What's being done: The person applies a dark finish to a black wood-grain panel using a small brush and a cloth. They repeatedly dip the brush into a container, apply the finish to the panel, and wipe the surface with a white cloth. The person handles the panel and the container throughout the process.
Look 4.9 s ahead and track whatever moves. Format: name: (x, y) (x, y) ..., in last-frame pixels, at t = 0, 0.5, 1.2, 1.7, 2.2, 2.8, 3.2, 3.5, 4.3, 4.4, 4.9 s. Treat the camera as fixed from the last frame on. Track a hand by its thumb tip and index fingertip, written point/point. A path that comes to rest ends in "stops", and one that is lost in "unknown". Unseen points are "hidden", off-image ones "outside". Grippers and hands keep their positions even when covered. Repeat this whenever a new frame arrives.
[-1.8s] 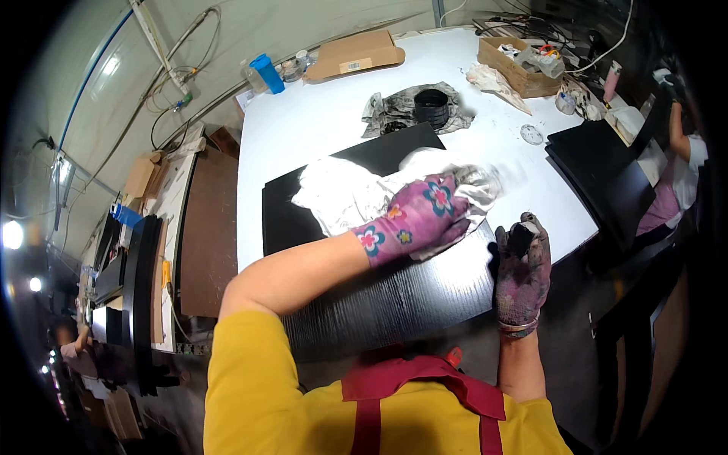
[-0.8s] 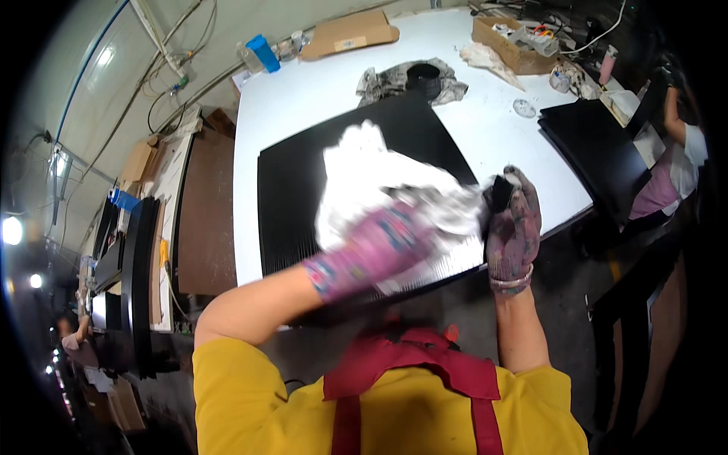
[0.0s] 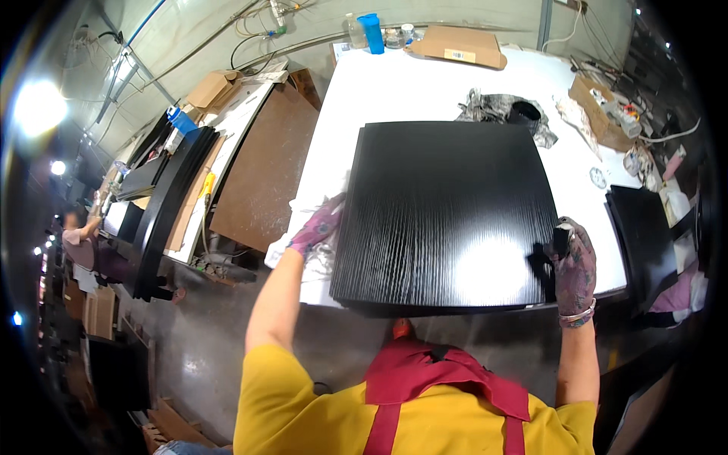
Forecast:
large white cloth: (305, 233) (312, 212) stops
small black-tipped applicator brush: (562, 239) (399, 113) (379, 120) (406, 115) (533, 126) (527, 132) (532, 143) (539, 148) (528, 132) (531, 144) (564, 298)
left hand: (342, 209)/(341, 196) (420, 234)/(433, 196) (426, 233)/(431, 195) (418, 236)/(429, 195) (411, 221)/(419, 187) (431, 214)/(447, 181) (430, 209)/(447, 179) (427, 210)/(444, 180) (429, 207)/(448, 178) (428, 205)/(448, 176) (435, 196)/(448, 170)
right hand: (573, 230)/(561, 218) (398, 113)/(397, 107) (379, 119)/(377, 117) (407, 121)/(405, 117) (533, 128)/(531, 123) (527, 134)/(525, 127) (536, 148)/(533, 140) (541, 157)/(536, 147) (529, 137)/(526, 127) (532, 150)/(529, 139) (568, 308)/(565, 292)

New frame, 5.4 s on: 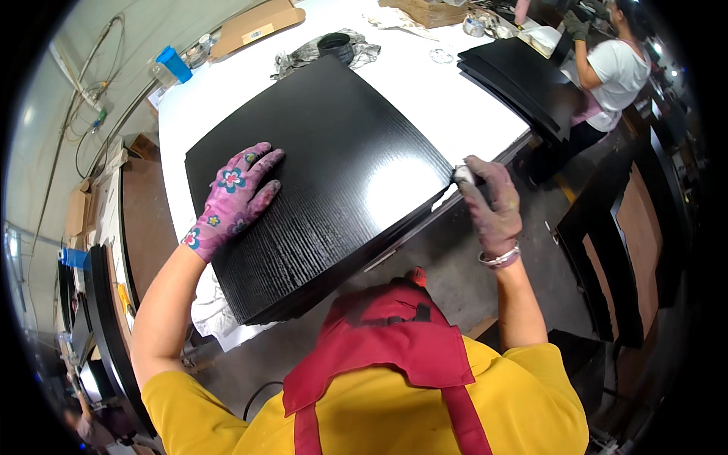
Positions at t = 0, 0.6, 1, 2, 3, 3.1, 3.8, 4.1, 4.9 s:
large white cloth: (213, 307) (213, 307) (213, 307) (213, 307) (213, 307) (213, 307) (201, 293) (203, 291) (178, 143)
small black-tipped applicator brush: (461, 175) (368, 242) (242, 330) hidden (184, 161) (188, 132) (406, 68) (372, 179) (382, 161)
left hand: (269, 185)/(275, 154) (274, 181)/(275, 151) (276, 179)/(274, 150) (340, 256)/(330, 227) (352, 247)/(320, 199) (352, 246)/(322, 199) (228, 268)/(216, 253) (232, 265)/(220, 246) (192, 140)/(182, 122)
right hand: (461, 188)/(467, 163) (370, 249)/(375, 232) (259, 337)/(245, 327) (238, 316)/(231, 319) (185, 151)/(181, 154) (187, 131)/(186, 134) (412, 61)/(395, 59) (378, 178)/(361, 166) (387, 148)/(376, 147)

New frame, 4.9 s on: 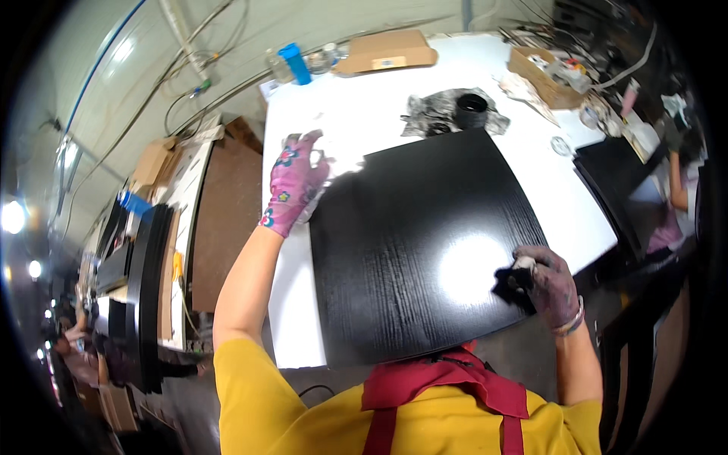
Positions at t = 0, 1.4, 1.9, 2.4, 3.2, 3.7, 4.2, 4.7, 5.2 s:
large white cloth: (316, 165) (371, 132) (429, 161) (439, 141) (424, 207) (443, 201) (471, 273) (317, 362) (314, 358)
small black-tipped applicator brush: (521, 272) (526, 268) (535, 261) (526, 260) (519, 149) (478, 126) (463, 135) (474, 135) (561, 209)
left hand: (327, 163)/(320, 139) (392, 143)/(390, 127) (458, 186)/(454, 181) (476, 171)/(473, 166) (446, 232)/(458, 216) (485, 227)/(488, 203) (508, 294)/(517, 269) (285, 310)/(281, 303) (309, 277)/(300, 264)
right hand: (534, 268)/(516, 253) (541, 268)/(522, 253) (544, 264)/(530, 245) (540, 263)/(523, 245) (538, 143)/(519, 136) (496, 119)/(485, 114) (475, 132)/(466, 124) (488, 126)/(475, 120) (574, 204)/(557, 191)

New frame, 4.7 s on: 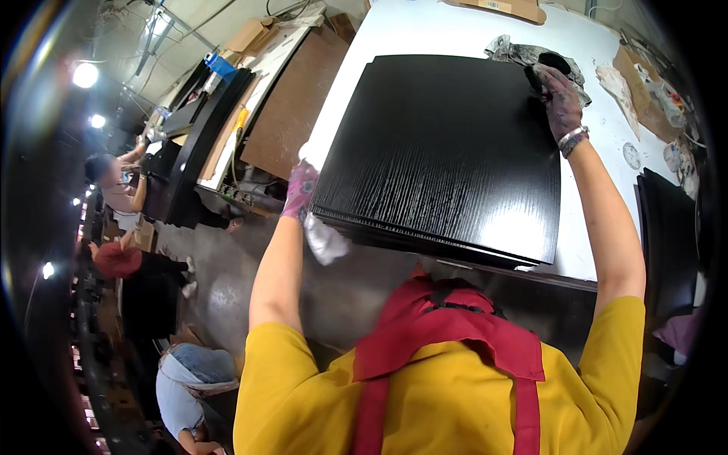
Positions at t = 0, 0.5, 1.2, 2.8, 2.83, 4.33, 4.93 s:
black wood-grain panel: (446, 148) (446, 148) (454, 152) (619, 249) (624, 254) (672, 244) (672, 244)
large white cloth: (321, 227) (311, 207) (311, 207) (311, 207) (311, 207) (311, 207) hidden
small black-tipped applicator brush: (533, 77) (594, 186) hidden (674, 303) (680, 309) (651, 356) (665, 319)
left hand: (315, 169)/(315, 164) (336, 133)/(336, 124) (390, 173)/(359, 138) (580, 234)/(578, 230) (596, 233)/(595, 232) (626, 175)/(622, 172) (590, 152)/(587, 149)
right hand: (549, 74)/(539, 65) (607, 186)/(597, 166) (590, 161)/(583, 154) (678, 310)/(680, 295) (684, 316)/(686, 302) (658, 358)/(660, 345) (670, 327)/(670, 311)

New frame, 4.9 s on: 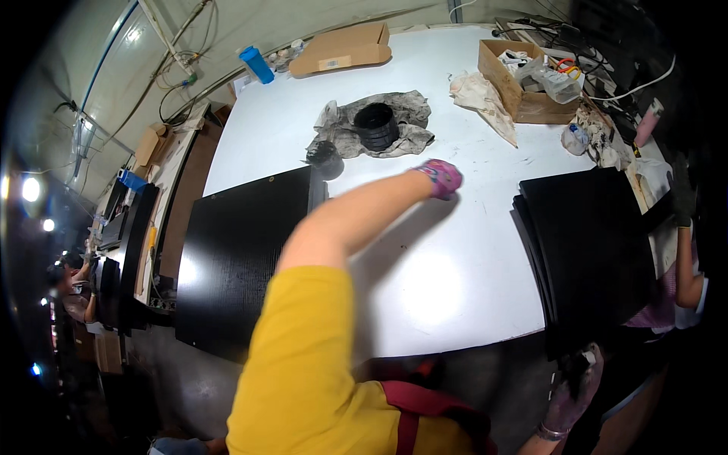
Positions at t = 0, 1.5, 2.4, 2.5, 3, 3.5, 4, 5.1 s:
large white cloth: hidden (199, 316) (159, 231) (201, 244) (216, 213) (192, 240) (181, 296) (263, 202)
small black-tipped applicator brush: (579, 366) (275, 302) (275, 308) (285, 311) (265, 328) (265, 313) (282, 302) (254, 359)
left hand: (444, 192)/(442, 188) (220, 301)/(217, 283) (214, 214)/(215, 202) (245, 225)/(239, 199) (289, 210)/(304, 189) (254, 236)/(250, 207) (194, 300)/(188, 282) (321, 194)/(321, 169)
right hand: (586, 379)/(592, 348) (273, 309)/(280, 281) (272, 312)/(280, 288) (284, 317)/(287, 296) (269, 333)/(265, 310) (270, 317)/(269, 298) (287, 300)/(279, 279) (253, 362)/(253, 346)

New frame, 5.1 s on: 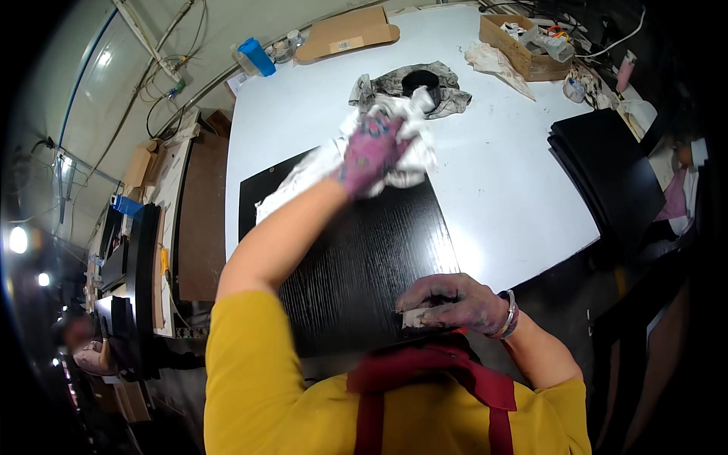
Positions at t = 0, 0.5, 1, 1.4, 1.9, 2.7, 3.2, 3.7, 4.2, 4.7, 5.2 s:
large white cloth: (364, 150) (230, 212) (241, 289) (227, 275) stops
small black-tipped applicator brush: (412, 320) (425, 291) (360, 170) (276, 152) (255, 169) (408, 103) (402, 117) (409, 137) (407, 115) (409, 112) (405, 120)
left hand: (412, 142)/(402, 121) (215, 179)/(208, 171) (240, 245)/(235, 234) (304, 261)/(298, 223) (305, 258)/(296, 223) (290, 255)/(286, 221) (334, 246)/(333, 211) (334, 246)/(331, 212) unknown
right hand: (418, 321)/(400, 308) (435, 292)/(415, 277) (365, 152)/(355, 157) (269, 148)/(273, 146) (251, 169)/(256, 164) (414, 110)/(414, 106) (401, 116)/(398, 110) (411, 141)/(407, 133) (404, 117)/(403, 108) (408, 116)/(406, 107) (406, 121)/(404, 111)

